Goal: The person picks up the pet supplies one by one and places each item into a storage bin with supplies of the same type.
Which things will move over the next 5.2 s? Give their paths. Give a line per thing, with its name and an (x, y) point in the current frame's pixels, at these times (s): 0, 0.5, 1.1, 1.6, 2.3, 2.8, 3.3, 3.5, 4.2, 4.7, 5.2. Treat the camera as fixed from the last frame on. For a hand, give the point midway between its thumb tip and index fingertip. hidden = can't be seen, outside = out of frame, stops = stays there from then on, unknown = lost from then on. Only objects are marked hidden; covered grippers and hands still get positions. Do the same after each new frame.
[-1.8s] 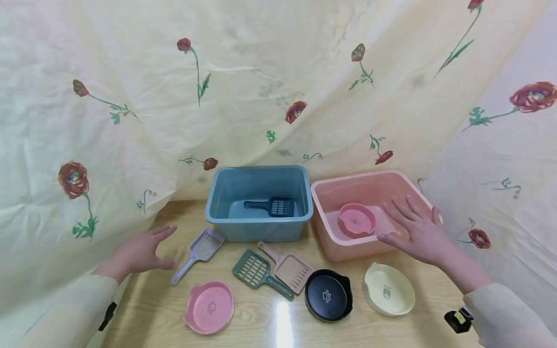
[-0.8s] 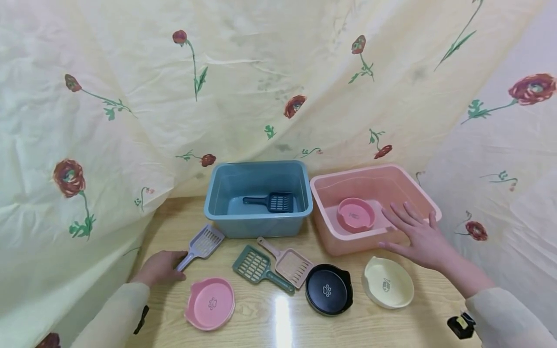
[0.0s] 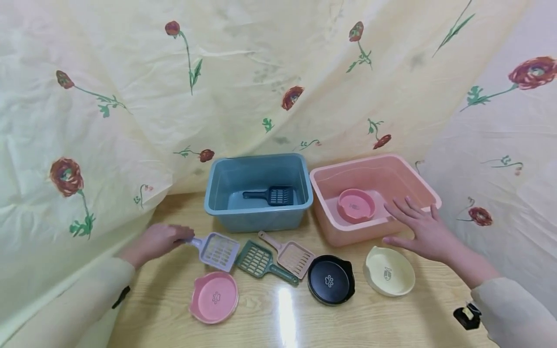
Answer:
lavender litter scoop: (212, 249) (231, 195) (268, 149) (258, 129) (277, 204) hidden hidden hidden hidden hidden hidden
left hand: (200, 240) (215, 180) (256, 160) (265, 155) (259, 170) (271, 231) (279, 271) (281, 273) (281, 274) (277, 277) (278, 268)
right hand: (394, 222) (390, 218) (380, 216) (370, 213) (369, 216) (372, 213) (378, 210) (383, 212) (381, 220) stops

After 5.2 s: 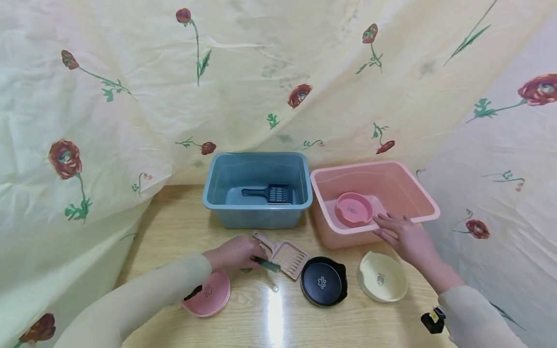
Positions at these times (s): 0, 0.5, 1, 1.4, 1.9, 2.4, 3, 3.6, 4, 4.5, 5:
green litter scoop: (252, 259) (249, 243) (257, 188) (262, 158) (261, 161) (243, 200) stops
pale pink litter scoop: (284, 255) (284, 255) (284, 255) (284, 255) (284, 255) (284, 255) (284, 255) (284, 255) (284, 255) (282, 259) (288, 241)
left hand: (274, 266) (270, 234) (270, 175) (270, 153) (271, 147) (266, 159) (272, 229) (275, 246) (280, 250) (280, 251) (282, 234)

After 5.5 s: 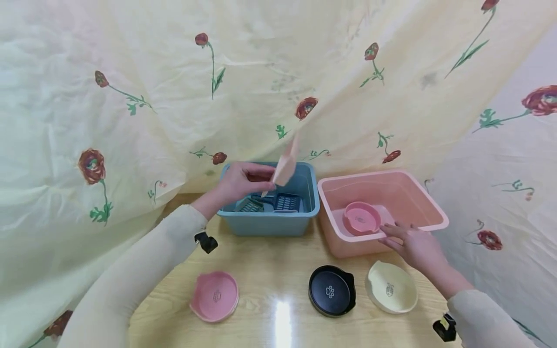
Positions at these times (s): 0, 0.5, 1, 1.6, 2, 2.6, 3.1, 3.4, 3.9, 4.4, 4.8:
pale pink litter scoop: (284, 169) (265, 145) (275, 201) stops
pink cat-ear pet bowl: (216, 297) (216, 297) (216, 297) (216, 297) (216, 297) (216, 297) (216, 297) (216, 297) (215, 295) (217, 293) (219, 283)
left hand: (285, 178) (273, 158) (269, 175) (254, 190) (229, 209) (210, 259) (210, 280) (214, 281) (224, 279) (222, 276) (223, 264)

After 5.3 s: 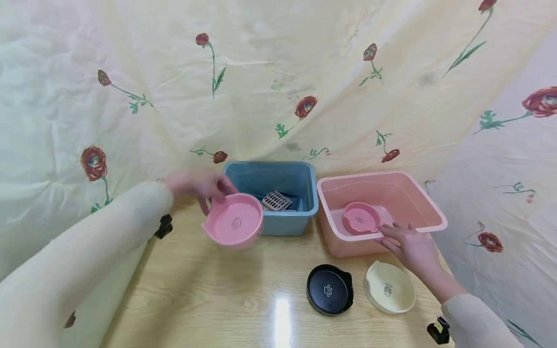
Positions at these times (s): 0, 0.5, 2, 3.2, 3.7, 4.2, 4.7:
pink cat-ear pet bowl: (235, 221) (307, 178) (351, 203) (350, 226) stops
left hand: (241, 201) (313, 159) (363, 187) (338, 180) (273, 197) (259, 212) (256, 211)

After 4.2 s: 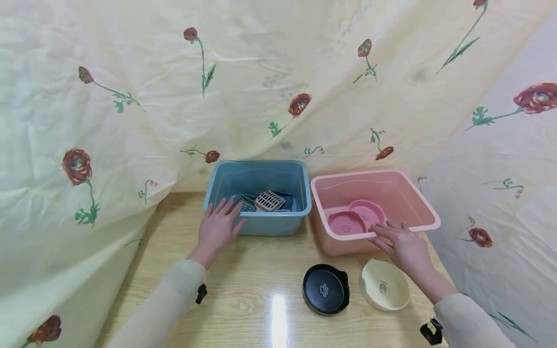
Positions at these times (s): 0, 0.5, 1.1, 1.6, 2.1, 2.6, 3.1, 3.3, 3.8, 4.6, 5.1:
black cat-ear pet bowl: (326, 289) (326, 289) (326, 289) (326, 289) (326, 289) (325, 289) (317, 298) (315, 302) (304, 309) (335, 231) (367, 195)
right hand: (380, 235) (380, 235) (386, 243) (362, 271) (352, 271) (343, 273) (329, 279) (326, 281) (317, 287) (344, 206) (379, 172)

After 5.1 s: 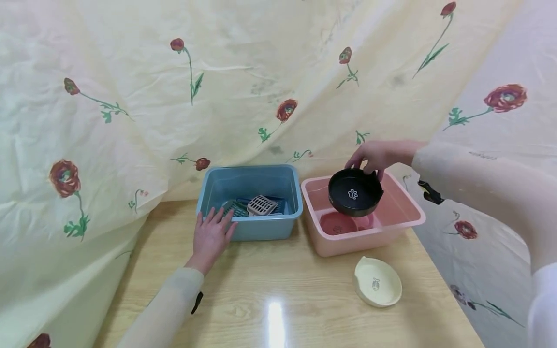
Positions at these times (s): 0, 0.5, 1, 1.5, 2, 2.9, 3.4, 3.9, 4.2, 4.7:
black cat-ear pet bowl: (354, 193) (366, 205) (372, 212) (370, 213) (374, 216) stops
right hand: (365, 172) (377, 187) (379, 195) (373, 196) (368, 195) (374, 201) (378, 215) (387, 242) (391, 254) (395, 262)

